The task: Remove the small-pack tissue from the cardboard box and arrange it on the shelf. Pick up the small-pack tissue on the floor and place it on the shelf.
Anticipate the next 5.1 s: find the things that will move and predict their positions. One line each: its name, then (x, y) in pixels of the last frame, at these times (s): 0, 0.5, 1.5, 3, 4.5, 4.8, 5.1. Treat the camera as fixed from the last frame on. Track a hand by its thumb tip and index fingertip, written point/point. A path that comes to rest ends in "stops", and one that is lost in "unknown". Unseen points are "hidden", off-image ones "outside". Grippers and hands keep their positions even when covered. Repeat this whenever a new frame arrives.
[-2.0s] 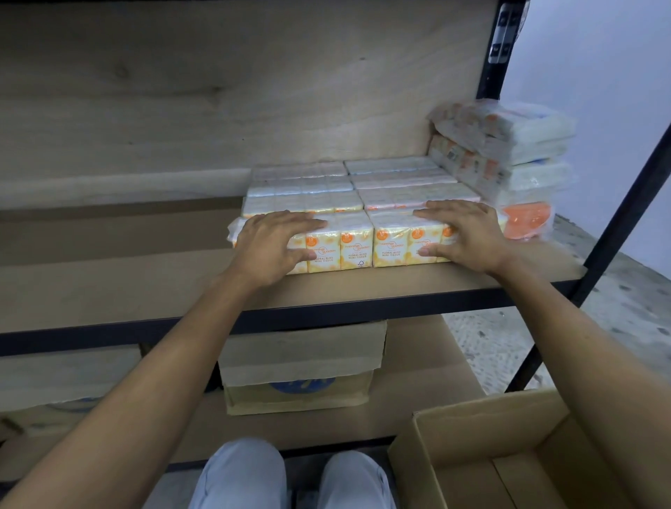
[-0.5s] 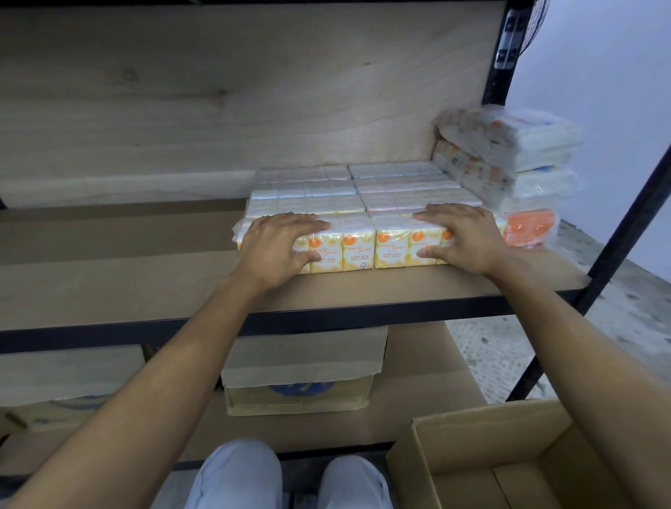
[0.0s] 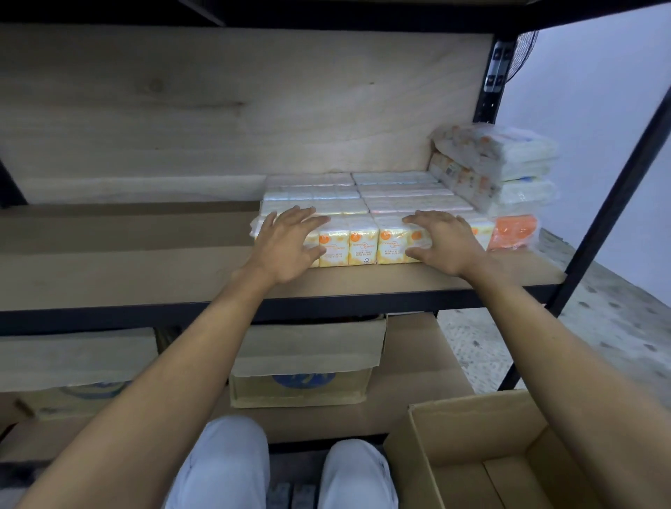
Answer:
small blue tissue pack: hidden outside outside outside (195, 380) (167, 312) (173, 281)
small blue tissue pack: hidden outside outside outside (247, 366) (219, 309) (212, 276)
left hand: (323, 244)/(325, 213) (281, 303)/(285, 271) (267, 479)/(268, 468) outside (211, 403)/(198, 373) (185, 340)/(169, 307) (188, 301)/(179, 274)
right hand: (407, 250)/(405, 217) (307, 321)/(309, 286) (282, 496)/(286, 481) outside (235, 391)/(247, 361) (208, 335)/(219, 304) (205, 293)/(214, 271)

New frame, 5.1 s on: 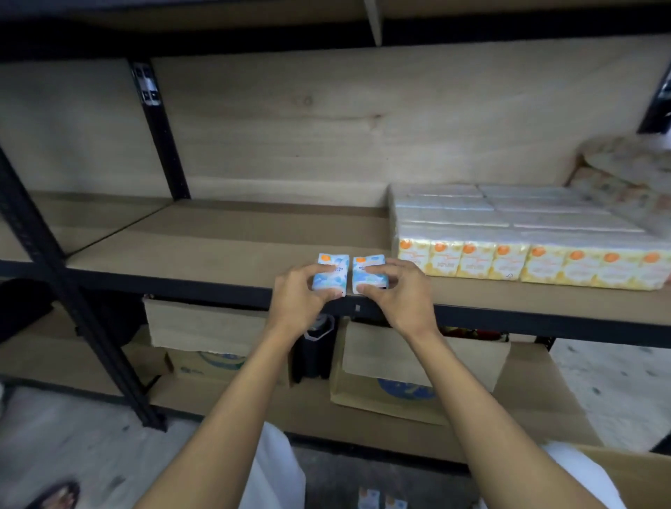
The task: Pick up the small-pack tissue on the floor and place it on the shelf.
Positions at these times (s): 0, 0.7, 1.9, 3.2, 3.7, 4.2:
small blue tissue pack: (331, 273) (329, 261) (330, 238) stops
small blue tissue pack: (368, 273) (357, 263) (355, 240) stops
left hand: (342, 292)/(334, 268) (337, 278)/(331, 257) (338, 251)/(332, 234) (335, 255)/(330, 231) (329, 259)/(325, 245) (351, 332)/(350, 310)
right hand: (358, 287)/(366, 268) (349, 278)/(356, 257) (350, 251)/(354, 233) (349, 248)/(355, 229) (354, 268)/(357, 248) (364, 336)/(362, 310)

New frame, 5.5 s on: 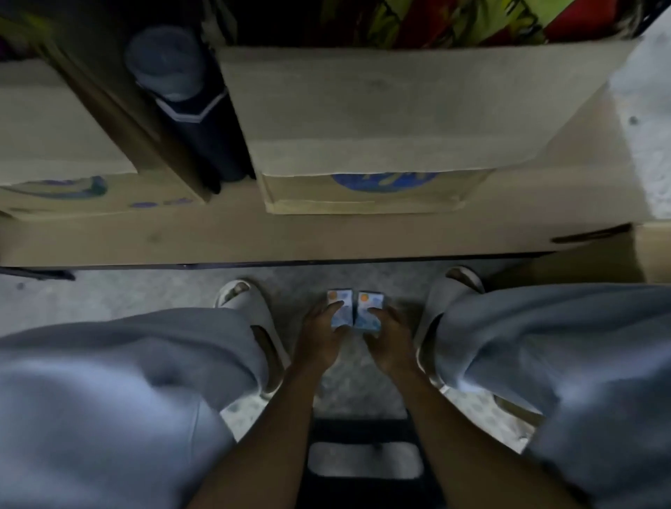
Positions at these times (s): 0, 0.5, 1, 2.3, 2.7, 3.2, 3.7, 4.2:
small blue tissue pack: (340, 309) (340, 308) (343, 311) (313, 303) hidden hidden hidden hidden
left hand: (349, 323)/(343, 302) (347, 329)/(348, 299) (351, 317)/(351, 300) (324, 316)/(320, 291) (211, 310)/(161, 259) unknown
right hand: (369, 329)/(366, 315) (363, 304)/(370, 296) (363, 318)/(365, 310) (358, 320)/(360, 292) (275, 336)/(279, 276) unknown

